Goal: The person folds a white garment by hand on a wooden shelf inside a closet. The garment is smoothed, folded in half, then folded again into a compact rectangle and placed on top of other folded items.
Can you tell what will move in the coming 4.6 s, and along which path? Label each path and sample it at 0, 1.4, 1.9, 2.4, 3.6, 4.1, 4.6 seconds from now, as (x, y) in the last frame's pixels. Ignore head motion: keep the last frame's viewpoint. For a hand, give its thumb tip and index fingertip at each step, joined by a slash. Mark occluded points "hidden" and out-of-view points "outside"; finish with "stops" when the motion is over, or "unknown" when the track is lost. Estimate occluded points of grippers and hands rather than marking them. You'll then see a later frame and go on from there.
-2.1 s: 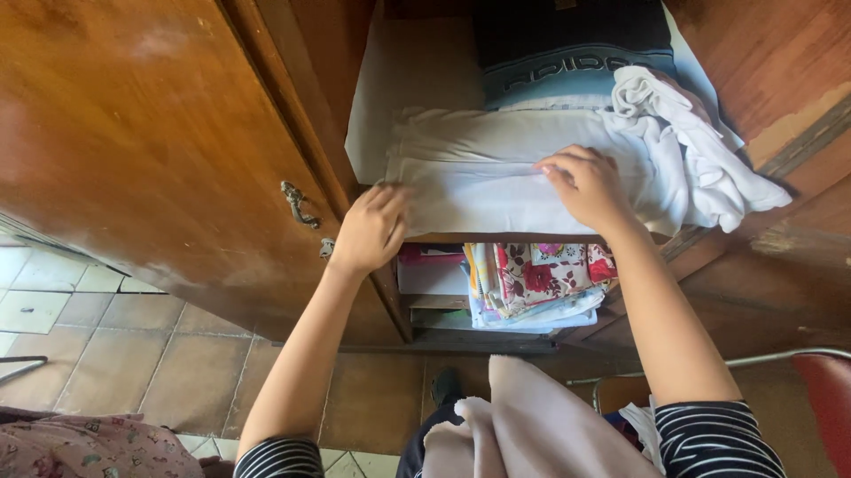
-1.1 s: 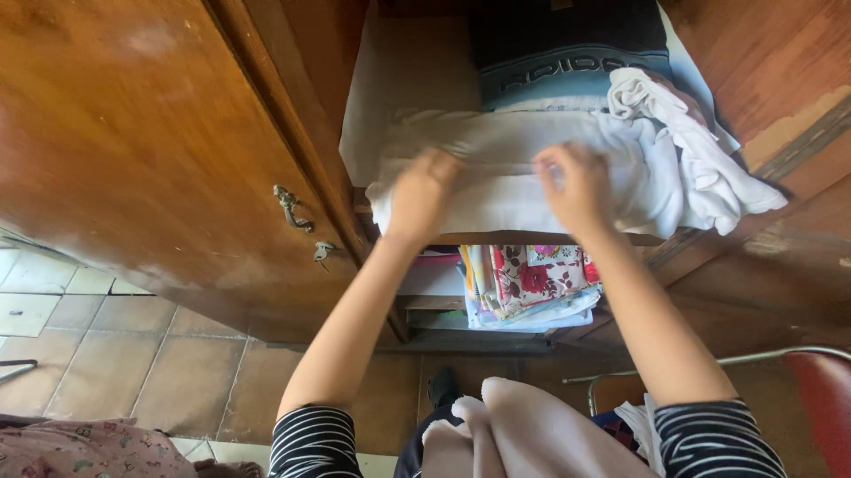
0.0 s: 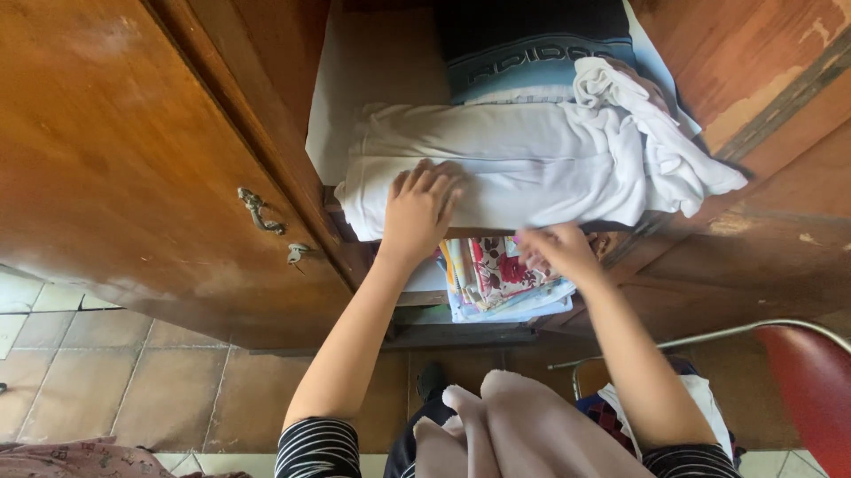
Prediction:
left hand: (463, 194)/(458, 179) (443, 164)/(452, 159) (452, 162)/(461, 139) (404, 130)/(395, 145) (391, 112)/(369, 104) (404, 182)/(399, 155) (420, 226)/(415, 199)
right hand: (518, 231)/(521, 251) (525, 168)/(519, 162) (515, 152)/(504, 124) (504, 154)/(502, 135) (484, 139)/(483, 119) (527, 166)/(515, 144) (443, 229)/(418, 214)

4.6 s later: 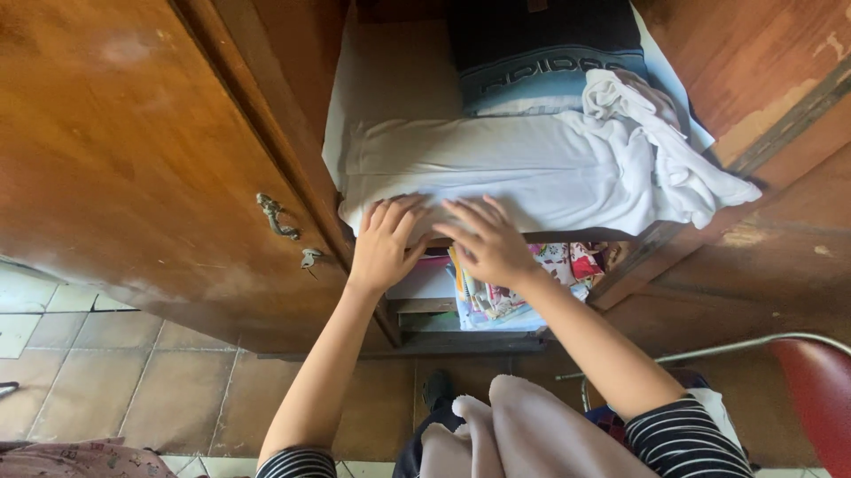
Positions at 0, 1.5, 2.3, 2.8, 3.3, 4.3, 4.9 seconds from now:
white garment: (529, 173) (569, 176) (591, 176) (516, 178) (534, 178) (531, 170) (533, 169)
left hand: (432, 235)/(428, 207) (421, 151)/(406, 146) (522, 166)/(516, 130) (428, 170)/(421, 142) (426, 174)/(412, 148) (396, 238)/(395, 237) (387, 238)/(393, 236)
right hand: (454, 237)/(430, 222) (427, 148)/(416, 161) (599, 142)/(585, 130) (513, 169)/(508, 143) (563, 138)/(568, 123) (484, 230)/(494, 230) (487, 247)/(493, 247)

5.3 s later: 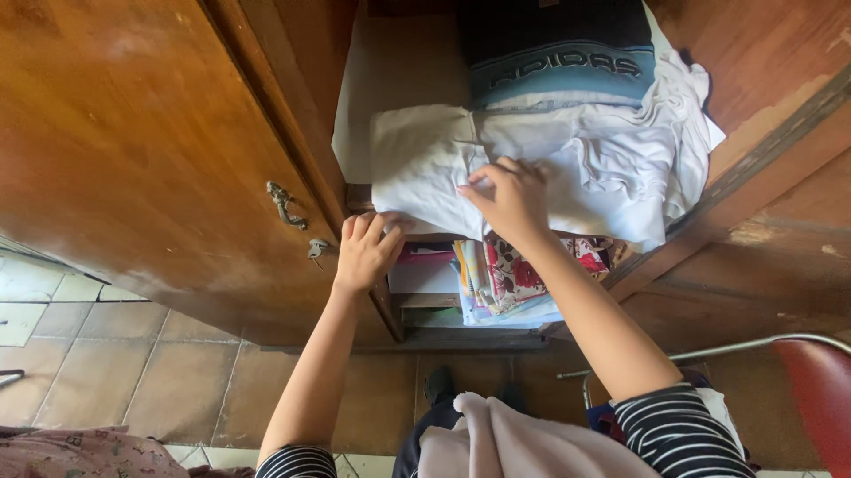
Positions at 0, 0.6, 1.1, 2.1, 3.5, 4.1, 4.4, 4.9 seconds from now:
left hand: (405, 227)/(404, 229) (403, 192)/(412, 187) (428, 179)/(422, 149) (432, 158)/(425, 132) (409, 228)/(406, 225) (400, 244)/(399, 245) (384, 234)/(376, 236) (377, 235)/(379, 248)
right hand: (463, 189)/(474, 183) (478, 142)/(492, 160) (489, 113)/(497, 127) (492, 137)/(499, 137) (475, 239)/(485, 236) (491, 227)/(494, 235) (440, 183)/(438, 178) (377, 176)/(386, 160)

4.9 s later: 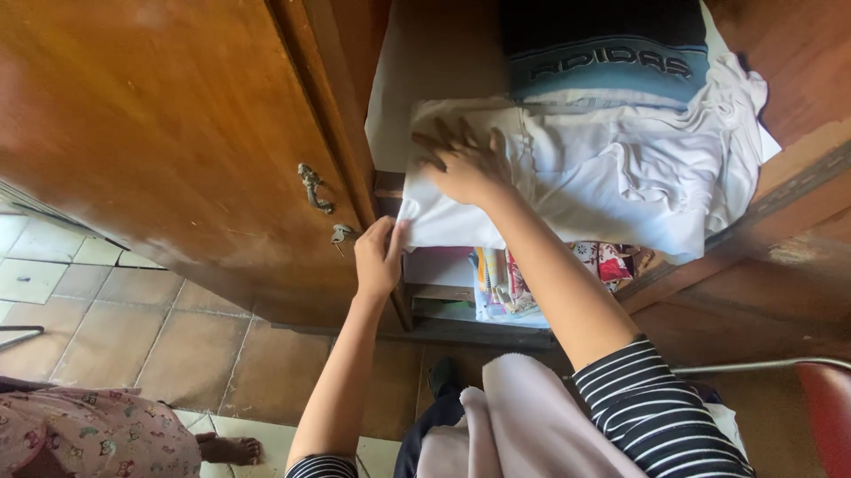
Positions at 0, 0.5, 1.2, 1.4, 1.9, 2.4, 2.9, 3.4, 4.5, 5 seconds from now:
left hand: (404, 221)/(405, 235) (410, 218)/(410, 223) (403, 223)/(400, 222) (419, 236)/(398, 219) (458, 157)/(463, 143) (455, 146)/(443, 115) (471, 154)/(470, 127) (457, 173)/(451, 151) (456, 160)/(447, 136) (525, 136)/(519, 112)
right hand: (410, 162)/(418, 146) (423, 158)/(419, 144) (418, 139)/(413, 130) (466, 157)/(469, 140) (513, 141)/(505, 112) (536, 137)/(533, 119) (557, 140)/(554, 128) (482, 140)/(506, 144) (472, 144)/(473, 128) (524, 128)/(551, 107)

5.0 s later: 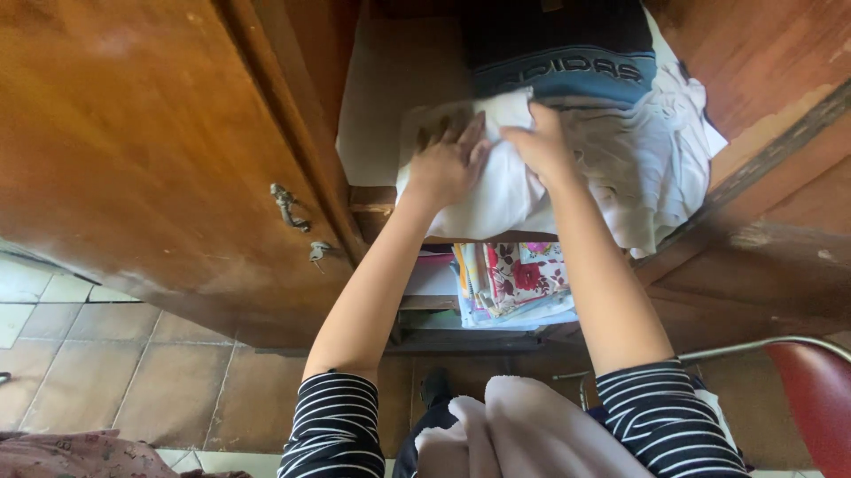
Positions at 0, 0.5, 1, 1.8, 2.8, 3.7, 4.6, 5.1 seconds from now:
white garment: (551, 169) (553, 172) (536, 169) (539, 173) (544, 171) (539, 176) (520, 177) (517, 183)
left hand: (490, 143)/(483, 119) (418, 128)/(401, 110) (391, 117)/(383, 90) (461, 194)/(445, 167) (388, 240)/(390, 240) (433, 184)/(423, 163) (425, 148)/(426, 125) (426, 127)/(414, 112)
right hand: (490, 134)/(515, 112) (522, 141)/(538, 99) (490, 143)/(483, 120) (466, 196)/(461, 168) (503, 222)/(512, 221) (489, 172)/(478, 150) (571, 138)/(572, 108) (590, 154)/(595, 132)

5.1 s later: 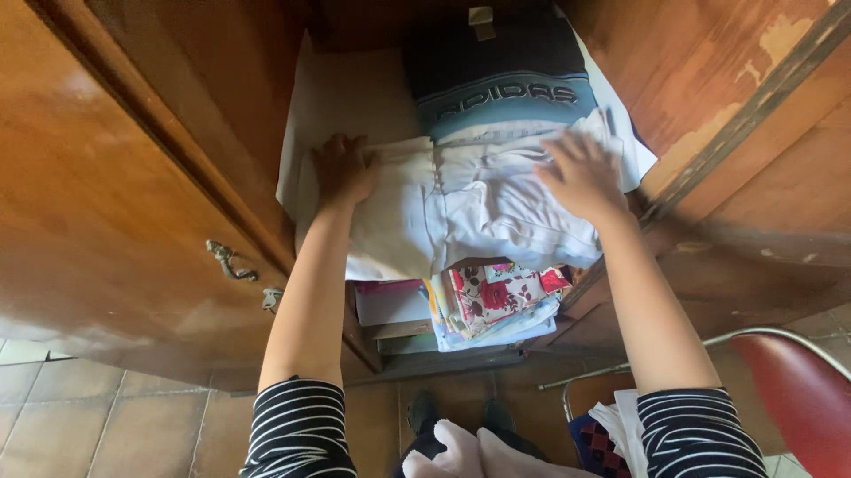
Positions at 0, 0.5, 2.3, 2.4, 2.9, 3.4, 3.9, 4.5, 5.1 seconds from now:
left hand: (376, 155)/(364, 141) (376, 137)/(363, 101) (354, 171)/(344, 150) (355, 177)/(350, 151) (384, 246)/(374, 211) (344, 273)/(358, 261) (337, 288)/(337, 288) (333, 304)/(326, 295) (356, 246)/(344, 231)
right hand: (536, 169)/(540, 145) (523, 147)/(534, 116) (435, 147)/(413, 134) (411, 178)/(407, 151) (430, 229)/(421, 199) (436, 255)/(411, 250) (431, 249)/(418, 249) (362, 284)/(334, 261) (389, 251)/(363, 238)

